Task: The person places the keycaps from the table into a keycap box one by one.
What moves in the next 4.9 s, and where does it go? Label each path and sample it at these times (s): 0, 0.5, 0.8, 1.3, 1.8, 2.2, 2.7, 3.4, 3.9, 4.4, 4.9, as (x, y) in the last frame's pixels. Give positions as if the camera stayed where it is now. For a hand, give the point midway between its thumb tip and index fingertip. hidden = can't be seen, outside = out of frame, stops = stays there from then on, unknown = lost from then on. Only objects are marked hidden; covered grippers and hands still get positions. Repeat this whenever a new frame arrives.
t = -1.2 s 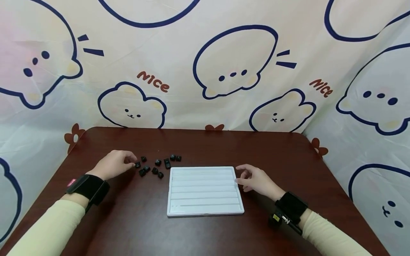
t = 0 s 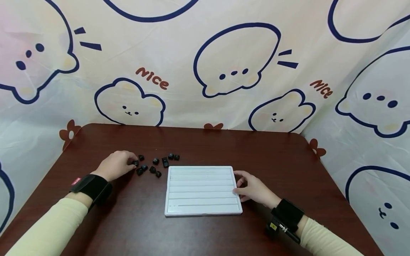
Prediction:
black keycap: (136, 164) (136, 163) (134, 162) (136, 158) (152, 162) (166, 167) (172, 168) stops
left hand: (143, 164) (143, 164) (142, 163) (144, 160) (159, 164) (173, 168) (179, 170) stops

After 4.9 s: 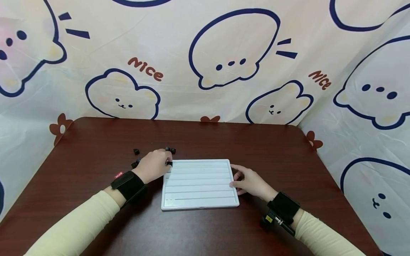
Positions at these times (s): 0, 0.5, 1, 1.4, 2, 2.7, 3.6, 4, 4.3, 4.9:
black keycap: (136, 151) (136, 151) (136, 151) (136, 151) (136, 151) (136, 151) (138, 152) (138, 153) (139, 154) (145, 153)
left hand: (177, 164) (177, 165) (177, 165) (173, 161) (152, 150) (144, 152) (145, 154) (145, 154) (147, 155) (152, 154)

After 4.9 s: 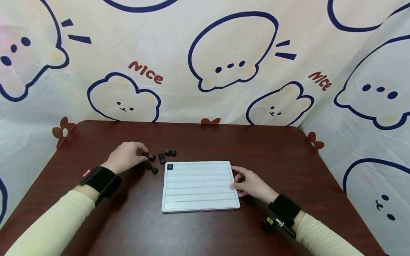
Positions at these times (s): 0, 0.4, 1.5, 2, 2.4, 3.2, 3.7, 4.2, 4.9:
black keycap: (145, 155) (153, 156) (175, 164) stops
left hand: (153, 156) (161, 157) (183, 166) (184, 166) (183, 168) (184, 168) (182, 166) (168, 155) (145, 163)

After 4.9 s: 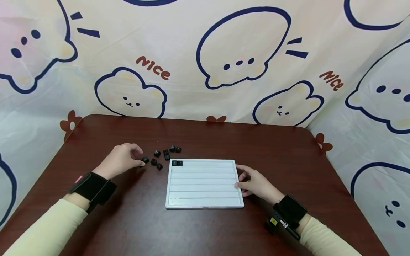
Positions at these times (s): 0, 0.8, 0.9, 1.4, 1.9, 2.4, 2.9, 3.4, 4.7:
black keycap: hidden (142, 162) (142, 161) (140, 162) (149, 150) (166, 152) (177, 157) (184, 159) (187, 163)
left hand: (151, 159) (151, 164) (151, 164) (149, 165) (157, 153) (174, 155) (186, 159) (192, 161) (195, 165)

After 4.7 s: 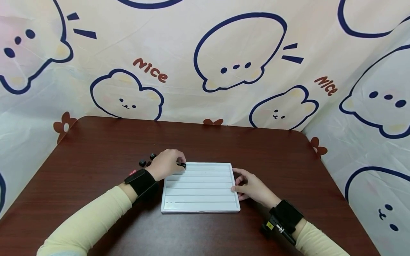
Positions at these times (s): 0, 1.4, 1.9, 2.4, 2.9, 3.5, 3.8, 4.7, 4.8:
left hand: (191, 168) (190, 168) (190, 167) (184, 161) (160, 158) (152, 163) (152, 164) (149, 161) (149, 159)

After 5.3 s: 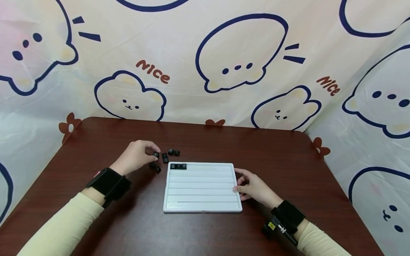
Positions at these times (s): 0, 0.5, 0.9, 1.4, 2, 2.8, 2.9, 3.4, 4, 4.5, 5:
black keycap: (156, 154) (170, 159) (183, 163) (189, 165) stops
left hand: (165, 155) (179, 161) (193, 164) (199, 166) (198, 169) (198, 167) (198, 167) (197, 167) (186, 156) (167, 150) (164, 156)

